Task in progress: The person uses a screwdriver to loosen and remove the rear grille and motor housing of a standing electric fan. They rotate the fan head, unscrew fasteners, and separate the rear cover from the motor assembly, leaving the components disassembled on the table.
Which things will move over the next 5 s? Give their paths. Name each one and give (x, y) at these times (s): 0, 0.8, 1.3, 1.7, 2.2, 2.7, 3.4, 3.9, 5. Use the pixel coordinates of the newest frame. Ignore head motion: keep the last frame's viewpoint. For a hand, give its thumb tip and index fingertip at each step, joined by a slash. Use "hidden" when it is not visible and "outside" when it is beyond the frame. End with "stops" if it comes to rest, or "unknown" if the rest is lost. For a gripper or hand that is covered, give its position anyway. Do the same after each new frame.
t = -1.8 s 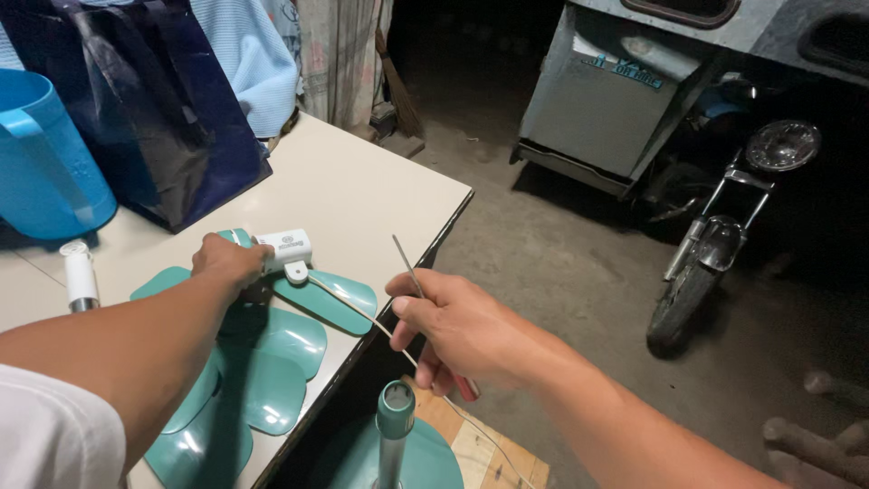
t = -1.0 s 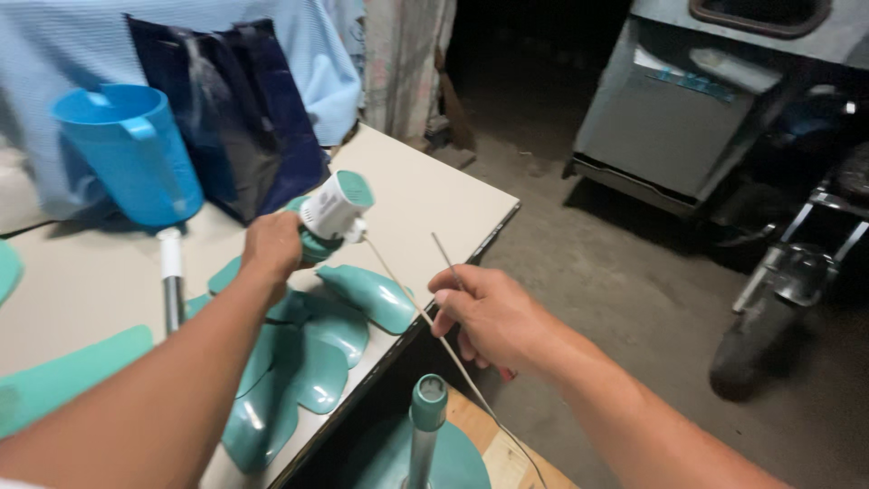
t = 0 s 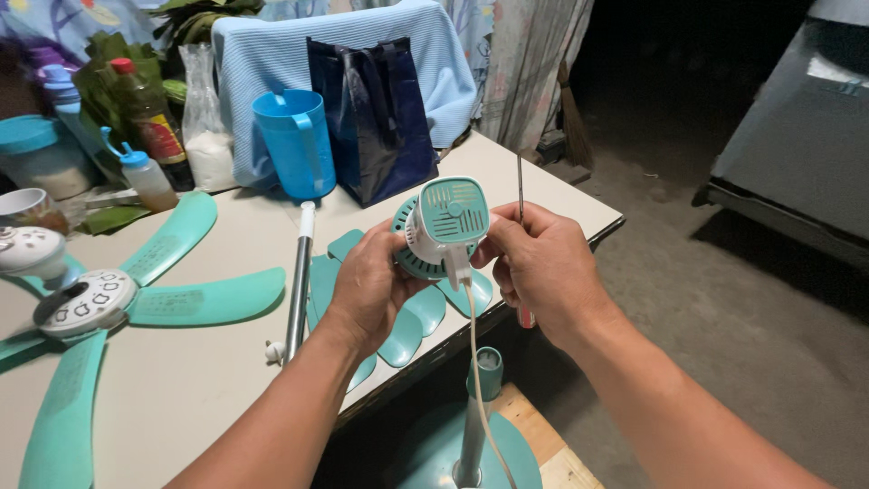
teal and white fan motor head with cord: (439, 231) (406, 262) (393, 273) (400, 268) (421, 262) (411, 265) (446, 258) (445, 254) (439, 254)
red-handled screwdriver: (521, 236) (483, 245) (467, 265) (479, 292) (496, 301) (498, 293) (505, 317) (500, 315) (507, 295)
left hand: (399, 235)/(424, 219) (383, 270)/(424, 254) (349, 242)/(386, 245) (368, 227)/(360, 222) (352, 202)/(402, 219) (366, 199)/(380, 232) (426, 184)/(407, 205) (405, 169)/(396, 204) (354, 183)/(387, 207)
right hand: (485, 218)/(476, 235) (443, 237)/(444, 254) (430, 266)/(428, 272) (430, 246)/(431, 293) (480, 243)/(448, 297) (460, 251)/(451, 281) (482, 248)/(463, 292) (490, 244)/(458, 290) (494, 263)/(447, 262)

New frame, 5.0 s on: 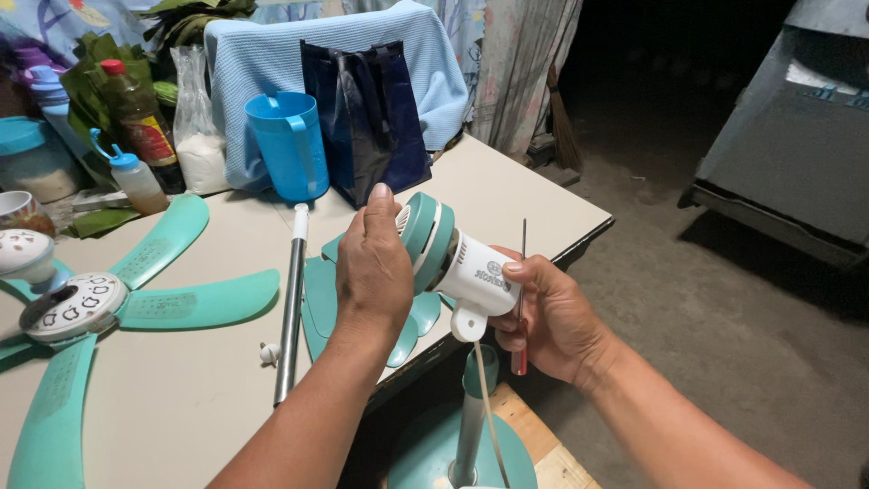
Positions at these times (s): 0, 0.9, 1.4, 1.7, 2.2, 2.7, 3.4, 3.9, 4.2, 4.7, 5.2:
teal and white fan motor head with cord: (455, 258) (440, 276) (438, 271) (424, 275) (418, 277) (418, 270) (419, 285) (424, 290) (426, 309) (457, 328) (454, 293)
red-handled screwdriver: (521, 299) (541, 245) (542, 240) (522, 237) (520, 237) (514, 237) (492, 245) (506, 260) (505, 266) (491, 280) (509, 280)
left hand: (375, 190)/(406, 213) (399, 219)/(425, 246) (382, 227)/(425, 243) (361, 241)/(404, 247) (358, 248)/(411, 247) (355, 246)/(422, 243) (390, 276)/(443, 264) (377, 262)/(445, 261) (370, 249)/(412, 265) (416, 247)/(450, 255) (379, 235)/(420, 230)
right hand: (508, 267)/(463, 267) (489, 254)/(487, 232) (480, 245)/(481, 220) (455, 266)/(470, 231) (461, 241)/(456, 237) (473, 257)/(450, 233) (440, 250)/(428, 239) (473, 270)/(470, 272) (462, 264)/(455, 277) (446, 274)/(449, 306) (483, 337)/(454, 252)

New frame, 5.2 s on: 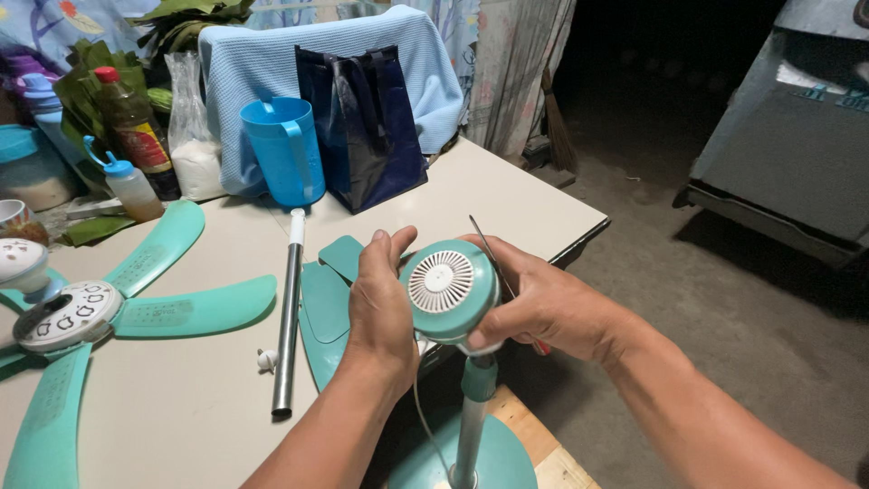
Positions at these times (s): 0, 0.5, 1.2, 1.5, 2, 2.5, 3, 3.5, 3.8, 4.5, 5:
teal and white fan motor head with cord: (451, 295) (470, 281) (463, 297) (435, 295) (422, 298) (423, 300) (461, 312) (459, 317) (456, 322) (447, 337) (442, 329)
red-handled screwdriver: (505, 281) (524, 276) (525, 255) (540, 222) (490, 238) (486, 257) (488, 266) (492, 275) (492, 283) (480, 307) (509, 303)
left hand: (376, 238)/(416, 232) (394, 233)/(438, 227) (441, 259)/(433, 246) (379, 248)/(414, 251) (363, 266)/(430, 269) (369, 275)/(442, 277) (402, 278)/(460, 281) (418, 270)/(452, 284) (418, 272)/(450, 293) (413, 286)/(438, 305) (405, 279)/(434, 294)
right hand: (480, 337)/(451, 253) (514, 320)/(479, 232) (509, 264)/(474, 239) (515, 215)/(503, 202) (500, 269)/(485, 252) (496, 266)/(495, 270) (497, 256)/(496, 263) (498, 284)/(492, 281) (508, 305)/(498, 292) (490, 326)/(479, 305) (512, 293)/(494, 314)

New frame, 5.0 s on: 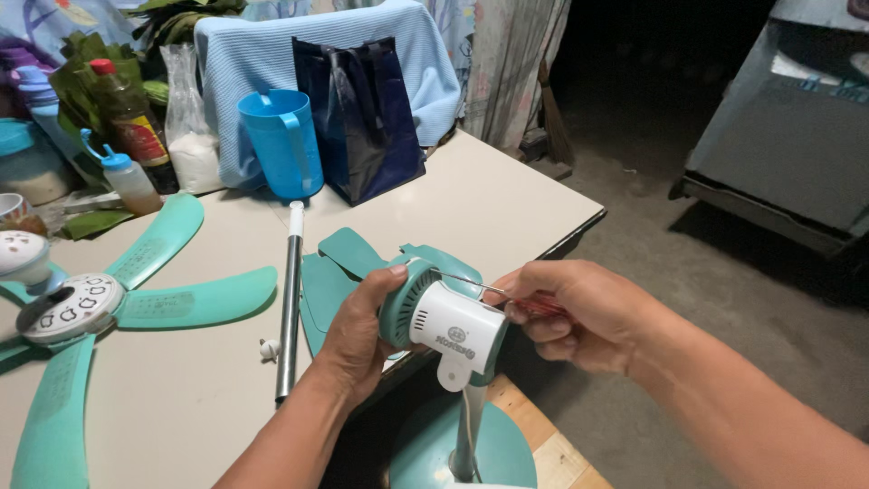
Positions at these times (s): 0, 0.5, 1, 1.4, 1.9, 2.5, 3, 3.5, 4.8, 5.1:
teal and white fan motor head with cord: (437, 319) (444, 326) (443, 317) (435, 313) (445, 312) (443, 317) (443, 323) (443, 323) (457, 320) (457, 322)
red-handled screwdriver: (502, 292) (484, 298) (505, 293) (487, 289) (502, 269) (496, 267) (497, 277) (496, 286) (509, 289) (505, 292)
left hand: (400, 270)/(429, 285) (411, 272)/(433, 291) (399, 268)/(432, 283) (392, 268)/(422, 284) (398, 268)/(426, 281) (396, 269)/(419, 287) (397, 278)/(421, 293) (398, 282)/(431, 292) (412, 282)/(433, 285) (414, 282)/(436, 289)
right hand: (506, 282)/(488, 303) (517, 328)/(499, 311) (523, 280)/(495, 303) (492, 289)/(484, 302) (520, 241)/(512, 275) (500, 272)/(491, 267) (500, 261)/(509, 271) (503, 269)/(504, 303) (518, 265)/(514, 299) (500, 298)/(493, 303)

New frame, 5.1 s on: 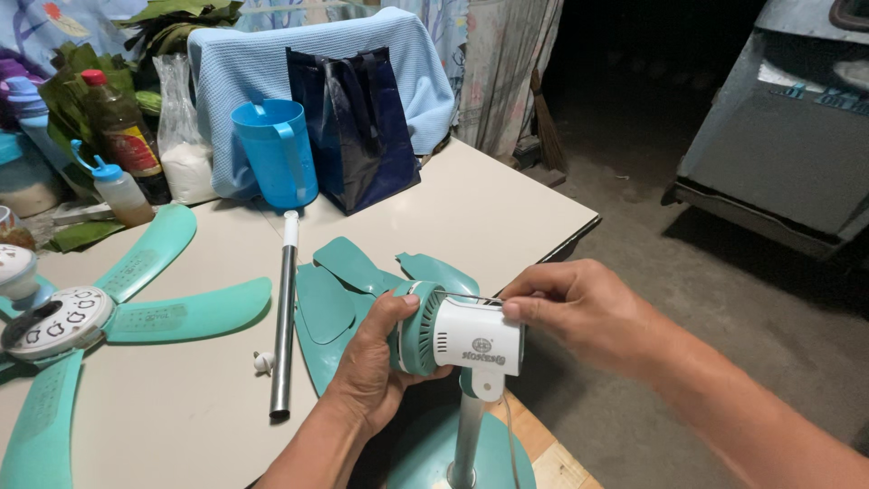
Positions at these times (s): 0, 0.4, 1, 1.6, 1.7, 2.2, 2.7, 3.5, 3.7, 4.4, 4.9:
red-handled screwdriver: (502, 302) (510, 302) (514, 298) (506, 292) (511, 280) (508, 266) (504, 272) (497, 266) (493, 272) (499, 266) (503, 262)
left hand: (411, 293)/(433, 299) (415, 293)/(429, 290) (415, 290)/(430, 291) (435, 297)/(427, 296) (429, 296)/(436, 300) (422, 292)/(455, 307) (418, 295)/(462, 310) (408, 298)/(467, 312) (408, 298)/(463, 310) stops
right hand: (497, 308)/(490, 313) (514, 287)/(520, 322) (518, 274)/(522, 305) (511, 306)/(511, 296) (515, 266)/(519, 273) (506, 253)/(521, 249) (508, 243)/(519, 231) (490, 263)/(483, 241) (488, 272)/(495, 249) (507, 257)/(507, 245) (496, 248)/(495, 231)

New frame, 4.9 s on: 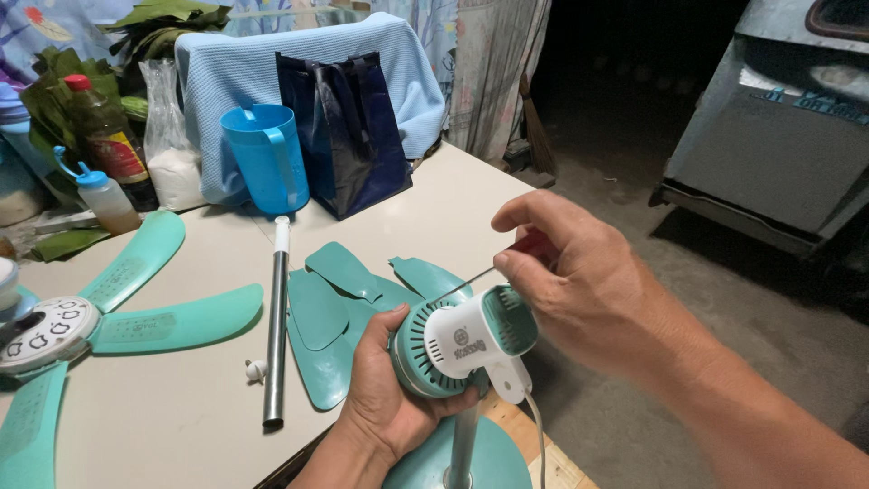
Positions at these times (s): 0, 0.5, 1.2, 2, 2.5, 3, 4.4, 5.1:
teal and white fan motor head with cord: (454, 341) (445, 340) (432, 327) (432, 327) (432, 343) (429, 312) (421, 307) (414, 293)
red-handled screwdriver: (497, 266) (501, 255) (476, 319) (468, 335) (454, 351) (463, 344) (464, 322) (453, 302)
left hand: (400, 308)/(450, 315) (393, 309)/(447, 310) (384, 310)/(445, 309) (384, 309)/(441, 309) (391, 319)/(441, 323) (384, 272)/(423, 284) (386, 262)/(413, 279) (371, 257)/(404, 271)
right hand: (490, 252)/(488, 236) (515, 244)/(511, 220) (484, 287)/(498, 292) (464, 318)/(487, 321) (465, 344)/(474, 337) (462, 339)/(481, 358) (452, 342)/(442, 321) (453, 298)/(464, 293)

